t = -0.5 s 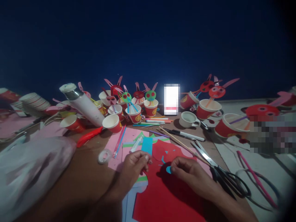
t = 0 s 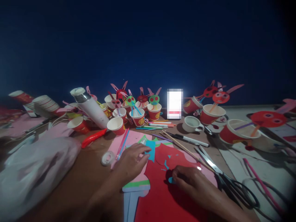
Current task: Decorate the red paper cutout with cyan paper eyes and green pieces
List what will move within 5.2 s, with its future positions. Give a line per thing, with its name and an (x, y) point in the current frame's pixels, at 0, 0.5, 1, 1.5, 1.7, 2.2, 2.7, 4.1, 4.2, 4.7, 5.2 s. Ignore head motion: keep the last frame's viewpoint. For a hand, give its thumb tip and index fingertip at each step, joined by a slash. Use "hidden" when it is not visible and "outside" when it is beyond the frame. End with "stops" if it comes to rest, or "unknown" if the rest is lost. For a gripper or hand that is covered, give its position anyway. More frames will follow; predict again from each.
small cyan paper circle: (171, 180) (177, 182) stops
cyan paper scraps: (166, 163) (166, 163) (170, 166) (172, 155) (173, 155) (175, 154) hidden hidden (170, 156) stops
left hand: (148, 154)/(152, 153) (153, 161)/(157, 157) (166, 165)/(164, 166) (168, 154)/(169, 157) (168, 153)/(169, 156) (173, 156)/(173, 157) (174, 152)/(174, 155) (170, 155)/(169, 159) (168, 152)/(167, 156) (163, 167)/(164, 171) (164, 159)/(163, 163)
right hand: (176, 177)/(177, 185) (184, 179)/(179, 182) stops

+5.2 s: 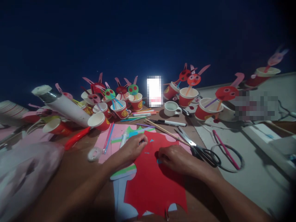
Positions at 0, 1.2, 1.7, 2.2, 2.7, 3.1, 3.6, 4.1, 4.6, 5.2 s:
cyan paper scraps: (148, 152) (140, 151) (141, 152) (142, 153) (143, 154) (143, 154) (152, 141) hidden hidden hidden
left hand: (146, 144)/(146, 148) (141, 142)/(144, 144) (141, 150)/(143, 152) (140, 153)/(144, 154) (146, 135)/(147, 135) (149, 133)/(146, 134) (149, 140)/(152, 142) (152, 141)/(152, 144) (152, 140)/(151, 143) (154, 142)/(154, 145)

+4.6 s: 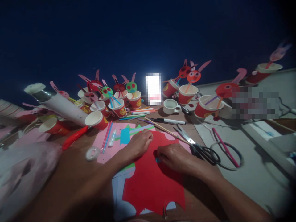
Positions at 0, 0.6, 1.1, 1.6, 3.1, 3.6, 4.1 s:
left hand: (150, 138)/(150, 142) (153, 140)/(153, 144) (141, 136)/(145, 135) (149, 141)/(149, 145) (143, 154)/(143, 154) (141, 143)/(141, 146) (140, 145)/(141, 148)

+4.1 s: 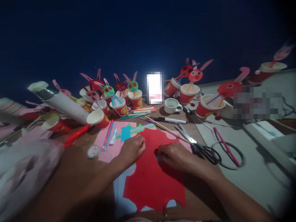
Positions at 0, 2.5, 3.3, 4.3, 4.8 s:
small cyan paper circle: (159, 158) (157, 159) (150, 158) stops
right hand: (163, 154)/(160, 156) (161, 155)/(158, 158) (155, 155)/(155, 160) (151, 154)/(154, 158) (150, 155)/(153, 159)

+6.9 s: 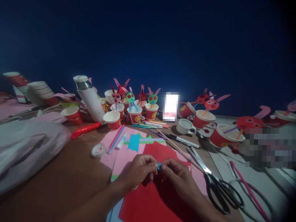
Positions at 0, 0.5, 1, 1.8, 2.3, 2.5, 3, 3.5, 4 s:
small cyan paper circle: (160, 166) (162, 159) (159, 158) (161, 161) (163, 163) (164, 164) (159, 165) (154, 166) (152, 171)
small cyan paper circle: (159, 166) (152, 157) (137, 148) (144, 157) (148, 162) (150, 164) (151, 166) hidden hidden
left hand: (158, 163)/(156, 171) (151, 155)/(149, 160) (139, 146)/(135, 148) (148, 169)/(151, 171) (147, 170)/(150, 174) (146, 163)/(149, 165) (150, 163)/(150, 164) (149, 160)/(149, 161) (147, 160)/(147, 166)
right hand: (160, 164)/(163, 172) (163, 158)/(165, 164) (165, 160)/(161, 161) (158, 165)/(153, 157) (161, 164)/(156, 161) (168, 155)/(165, 152) (160, 164)/(157, 166) (159, 167)/(159, 172) (158, 170)/(158, 176)

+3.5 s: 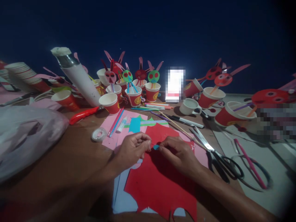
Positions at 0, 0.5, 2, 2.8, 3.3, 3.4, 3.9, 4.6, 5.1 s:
small cyan paper circle: (156, 147) (154, 151) (168, 145) (168, 145) (167, 144) (167, 144) (167, 144) hidden hidden
left hand: (151, 142)/(150, 143) (148, 141)/(149, 147) (151, 158)/(155, 156) (152, 155)/(152, 157) (151, 155)/(151, 158) (151, 156)/(152, 158) (159, 158)/(155, 158) (156, 155)/(153, 159) (156, 153)/(154, 159)
right hand: (161, 147)/(161, 152) (160, 150)/(160, 156) (175, 143)/(174, 146) (177, 142)/(176, 146) (173, 146)/(172, 148) (173, 146)/(172, 148) (164, 158)/(160, 155) (159, 156)/(158, 160) (157, 154)/(156, 155)

